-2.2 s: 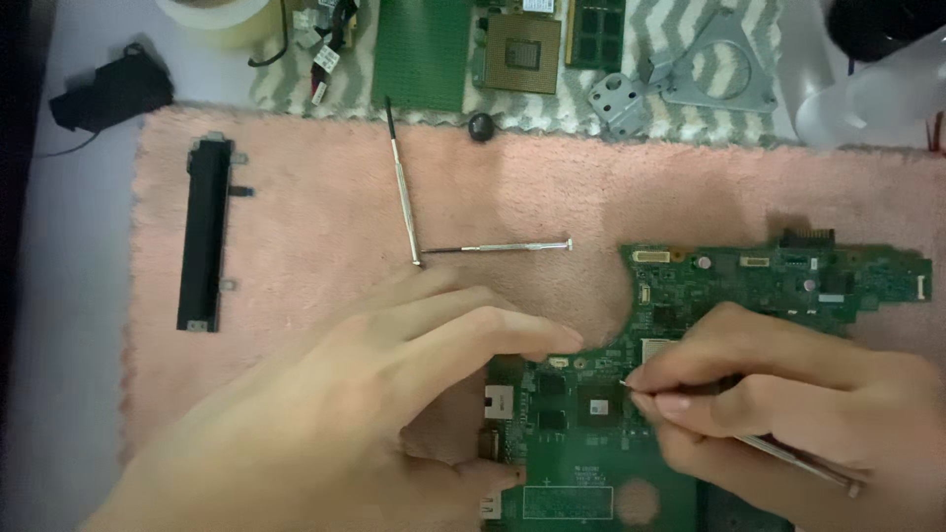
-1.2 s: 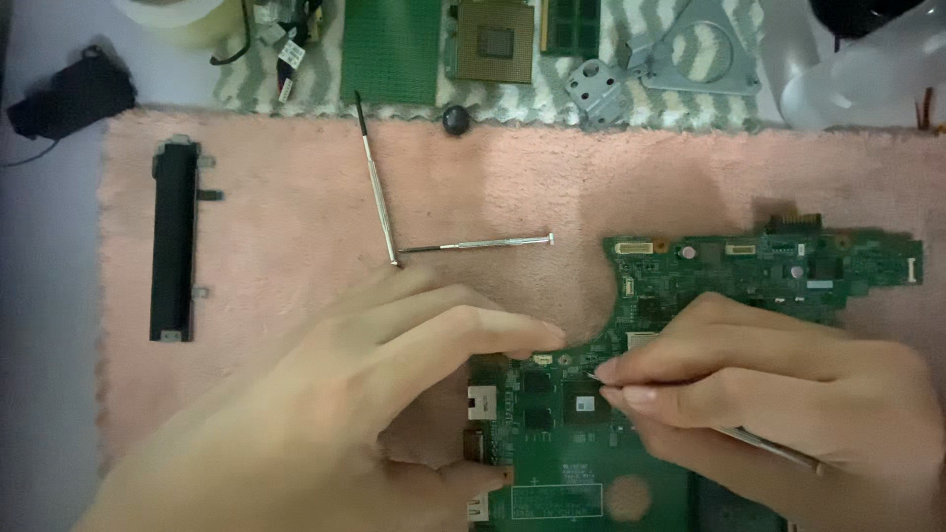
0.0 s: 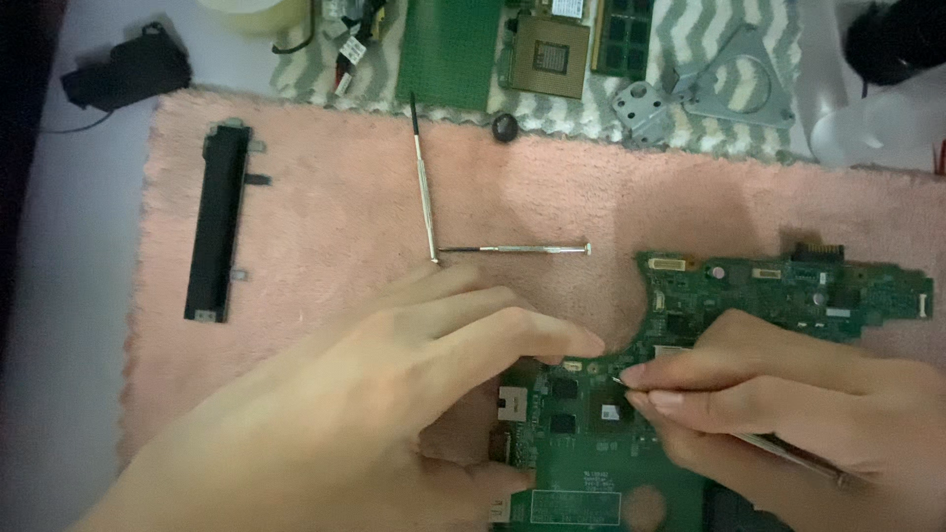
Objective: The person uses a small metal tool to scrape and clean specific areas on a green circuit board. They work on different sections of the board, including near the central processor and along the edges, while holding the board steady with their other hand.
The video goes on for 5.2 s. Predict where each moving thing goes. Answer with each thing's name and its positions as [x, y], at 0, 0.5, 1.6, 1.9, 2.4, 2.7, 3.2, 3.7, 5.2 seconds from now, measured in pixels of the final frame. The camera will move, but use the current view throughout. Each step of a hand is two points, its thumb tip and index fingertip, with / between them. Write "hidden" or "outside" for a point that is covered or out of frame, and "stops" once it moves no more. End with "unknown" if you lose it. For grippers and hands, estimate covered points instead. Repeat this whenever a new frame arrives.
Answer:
left hand: [522, 486]/[585, 359] [537, 475]/[595, 352] [538, 469]/[604, 347] [520, 477]/[595, 354] [538, 471]/[604, 348] [536, 469]/[607, 348] [531, 475]/[594, 356] [539, 471]/[605, 351] [533, 481]/[592, 357]
right hand: [668, 426]/[614, 379] [685, 436]/[629, 378] [677, 429]/[652, 396] [696, 413]/[656, 377] [680, 430]/[658, 412] [679, 423]/[647, 404] [685, 422]/[655, 391] [684, 426]/[657, 402] [686, 431]/[652, 391]

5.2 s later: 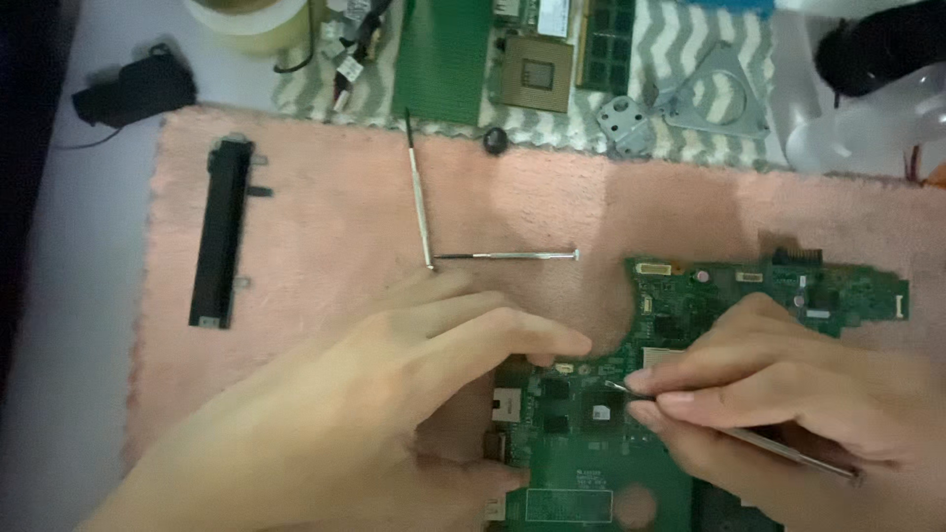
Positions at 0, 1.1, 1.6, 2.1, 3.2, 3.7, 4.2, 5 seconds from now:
green laptop motherboard: [653, 355] [570, 438] [670, 398] [676, 397] [746, 472] [713, 476] outside [664, 476]
small silver precision screwdriver: [735, 432] [672, 414] [812, 392] [774, 429] outside outside outside outside
left hand: [524, 474]/[579, 355] [495, 487]/[559, 368] [502, 485]/[561, 362] [549, 472]/[574, 384] [718, 316]/[727, 267] [749, 316]/[669, 323] [785, 406]/[641, 469] [543, 455]/[560, 475]
right hand: [671, 427]/[637, 388] [613, 397]/[583, 393] [705, 367]/[707, 342] [703, 423]/[673, 382] [901, 324]/[939, 359] outside outside outside/[899, 505]

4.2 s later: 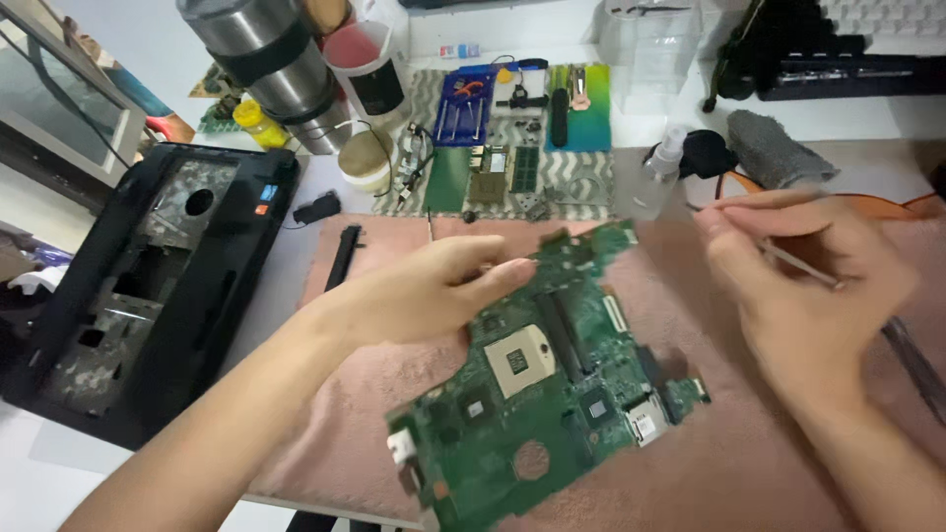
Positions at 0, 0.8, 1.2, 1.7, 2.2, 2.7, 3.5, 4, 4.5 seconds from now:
green laptop motherboard: [535, 369] [542, 364] [534, 366] [537, 368] [537, 348] stops
small silver precision screwdriver: [772, 250] [713, 376] [638, 397] [616, 391] [610, 370] [615, 373] stops
left hand: [530, 270]/[474, 290] [478, 354]/[494, 378] [459, 305]/[469, 303] [484, 272]/[487, 264] [491, 251]/[494, 246] stops
right hand: [716, 215]/[734, 227] [655, 368]/[646, 353] [593, 407]/[579, 389] [568, 399]/[566, 383] [566, 372]/[561, 362] [573, 378]/[565, 366] [579, 383]/[569, 365] stops

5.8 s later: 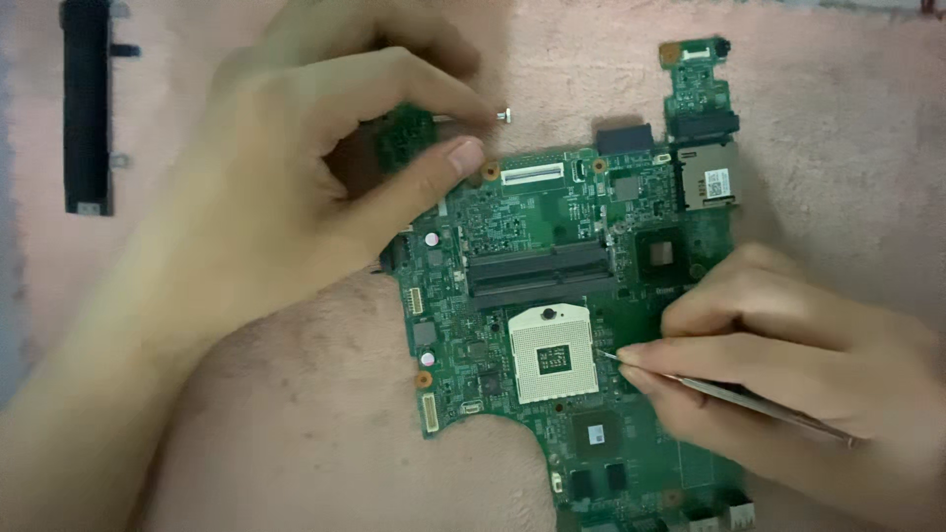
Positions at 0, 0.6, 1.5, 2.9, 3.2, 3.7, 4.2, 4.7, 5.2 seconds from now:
green laptop motherboard: [560, 332] [562, 335] [564, 338] [560, 339] [551, 340] [532, 350] [535, 347] [542, 346] [544, 342]
small silver precision screwdriver: [727, 396] [733, 394] [746, 392] [735, 387] [746, 388] [709, 458] [708, 457] stops
left hand: [467, 139]/[486, 127] [478, 144]/[479, 130] [471, 139]/[475, 107] [468, 142]/[471, 121] [465, 141]/[462, 124] [456, 151]/[443, 139] [459, 149]/[452, 133] [464, 149]/[452, 132] [465, 150]/[458, 129]
right hand: [644, 388]/[618, 354] [648, 389]/[619, 352] [636, 365]/[636, 351] [643, 364]/[626, 334] [655, 368]/[630, 333] [611, 426]/[605, 440] [612, 430]/[592, 417] stops

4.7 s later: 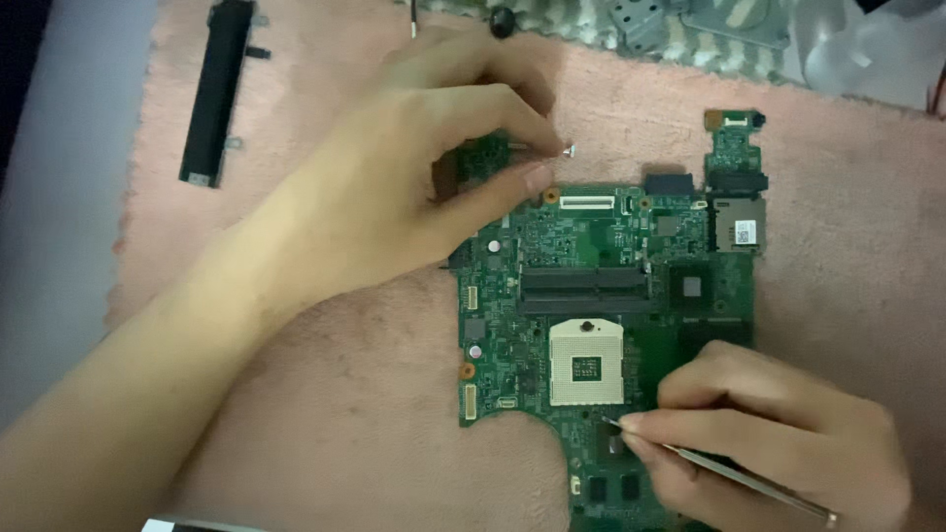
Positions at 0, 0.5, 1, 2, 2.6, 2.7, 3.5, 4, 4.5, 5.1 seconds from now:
green laptop motherboard: [597, 344] [597, 343] [625, 339] [598, 340] [591, 332] [589, 332] [593, 332] [584, 336] stops
small silver precision screwdriver: [720, 468] [719, 465] [874, 388] [755, 471] [705, 442] [705, 446] [713, 444] [692, 450] [686, 444] [680, 446]
left hand: [555, 172]/[544, 158] [553, 173]/[547, 156] [576, 438]/[672, 213] [532, 428]/[610, 205] [545, 414]/[603, 214] [541, 414]/[599, 219] [542, 415]/[601, 223] [539, 359]/[585, 216] [536, 361]/[573, 225] [536, 364]/[567, 233]
right hand: [632, 438]/[618, 427] [635, 441]/[618, 427] [760, 343]/[755, 342] [664, 435]/[649, 416] [615, 411]/[607, 408] [619, 419]/[610, 408] [631, 424]/[614, 401] [608, 417]/[594, 408] [602, 418]/[593, 410] [608, 430]/[588, 400]

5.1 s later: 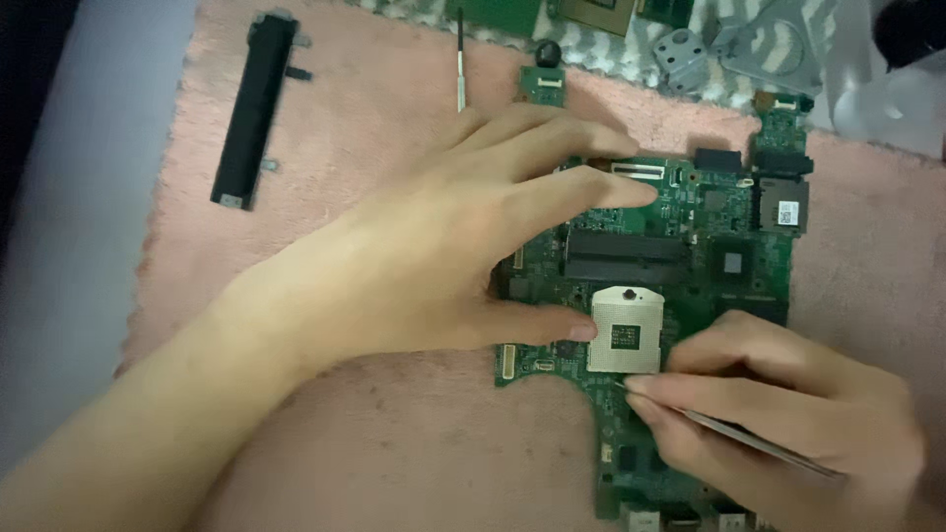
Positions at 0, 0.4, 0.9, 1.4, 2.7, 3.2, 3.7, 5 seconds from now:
right hand: [650, 413]/[630, 381] [650, 414]/[631, 394] [633, 390]/[621, 394] [637, 395]/[623, 396] [637, 413]/[609, 393] [633, 405]/[609, 391] [639, 421]/[611, 390] [640, 418]/[613, 390]

